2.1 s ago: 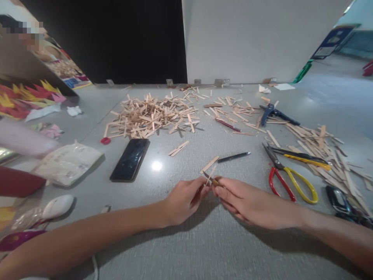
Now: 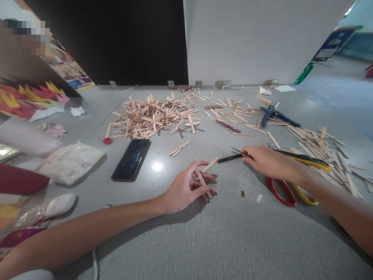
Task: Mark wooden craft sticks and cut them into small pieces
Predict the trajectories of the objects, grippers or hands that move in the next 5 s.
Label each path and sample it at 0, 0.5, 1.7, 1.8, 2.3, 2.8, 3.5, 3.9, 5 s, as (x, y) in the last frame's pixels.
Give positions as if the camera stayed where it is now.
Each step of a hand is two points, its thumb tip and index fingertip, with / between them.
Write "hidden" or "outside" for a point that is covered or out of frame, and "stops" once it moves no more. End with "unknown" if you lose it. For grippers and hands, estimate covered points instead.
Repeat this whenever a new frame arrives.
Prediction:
slim yellow and black craft knife: (244, 153) (242, 153) (248, 142) (249, 140) (242, 146) (242, 151) (226, 156) (241, 158) (242, 168)
wooden craft stick: (202, 181) (205, 186) (208, 197) (208, 198) (207, 198) (209, 200) (209, 193) (210, 195) (211, 190)
black pen: (231, 158) (199, 146) stops
left hand: (216, 187)/(209, 166) (216, 187)/(209, 167) (211, 191)/(217, 187) (211, 191)/(216, 189) (205, 190)/(214, 193) (206, 191)/(217, 192) (202, 186)/(211, 186) (209, 190)/(215, 193) (214, 196)/(215, 178)
right hand: (242, 156)/(247, 164) (241, 158)/(246, 162) (246, 145)/(242, 140) (248, 142)/(246, 136) (245, 153)/(236, 148) (249, 158)/(234, 153) (226, 148)/(226, 144) (229, 155)/(224, 145) (234, 155)/(229, 142)

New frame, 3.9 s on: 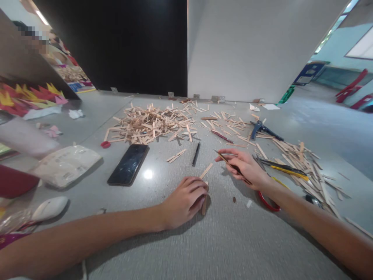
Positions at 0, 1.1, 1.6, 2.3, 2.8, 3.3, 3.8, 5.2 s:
slim yellow and black craft knife: (233, 166) (234, 175) (245, 188) (238, 196) (240, 200) (239, 204) (242, 210) (239, 204)
wooden craft stick: (205, 201) (206, 196) (205, 201) (204, 207) (205, 213) (205, 213) (205, 214) (206, 211)
left hand: (204, 196)/(210, 199) (208, 203)/(209, 185) (211, 213)/(209, 190) (212, 220)/(210, 195) (211, 228)/(214, 197) (213, 226)/(216, 203) (214, 223)/(216, 203) (213, 232)/(208, 169)
right hand: (223, 163)/(218, 154) (227, 163)/(223, 151) (225, 183)/(220, 183) (209, 194)/(217, 205) (211, 194)/(219, 210) (210, 196)/(221, 211) (213, 199)/(216, 214) (211, 195)/(217, 210)

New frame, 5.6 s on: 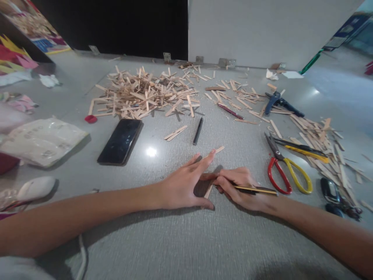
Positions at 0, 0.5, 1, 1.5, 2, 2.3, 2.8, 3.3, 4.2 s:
slim yellow and black craft knife: (248, 188) (248, 193) (248, 190) (249, 186) (248, 191) (249, 196) (251, 190) (251, 186) (249, 186)
right hand: (215, 177)/(220, 192) (216, 181)/(220, 194) (216, 179)/(222, 195) (215, 174)/(220, 193) (216, 180)/(220, 195) (216, 184)/(220, 197) (218, 179)/(223, 196) (216, 175)/(225, 193) (215, 174)/(220, 192)

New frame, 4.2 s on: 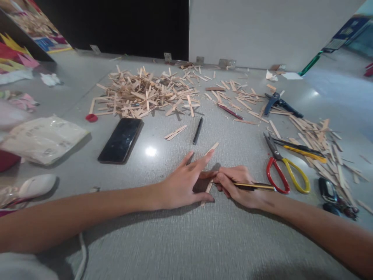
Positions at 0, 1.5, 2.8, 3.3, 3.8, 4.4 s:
slim yellow and black craft knife: (248, 185) (243, 163) hidden (242, 150) (249, 154) (244, 169)
left hand: (220, 205)/(217, 147) (216, 197)/(212, 147) (214, 196)/(215, 147) (214, 195)/(215, 148) (213, 201)/(217, 149) (213, 202)/(217, 150)
right hand: (215, 173)/(220, 190) (243, 151)/(239, 157) unknown

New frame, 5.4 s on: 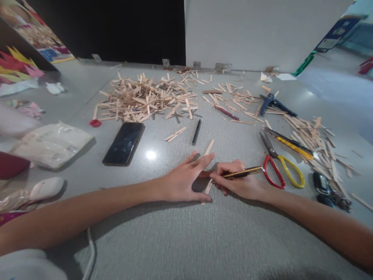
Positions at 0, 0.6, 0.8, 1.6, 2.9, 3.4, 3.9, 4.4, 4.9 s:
slim yellow and black craft knife: (238, 173) (239, 176) (239, 175) (238, 182) (239, 177) stops

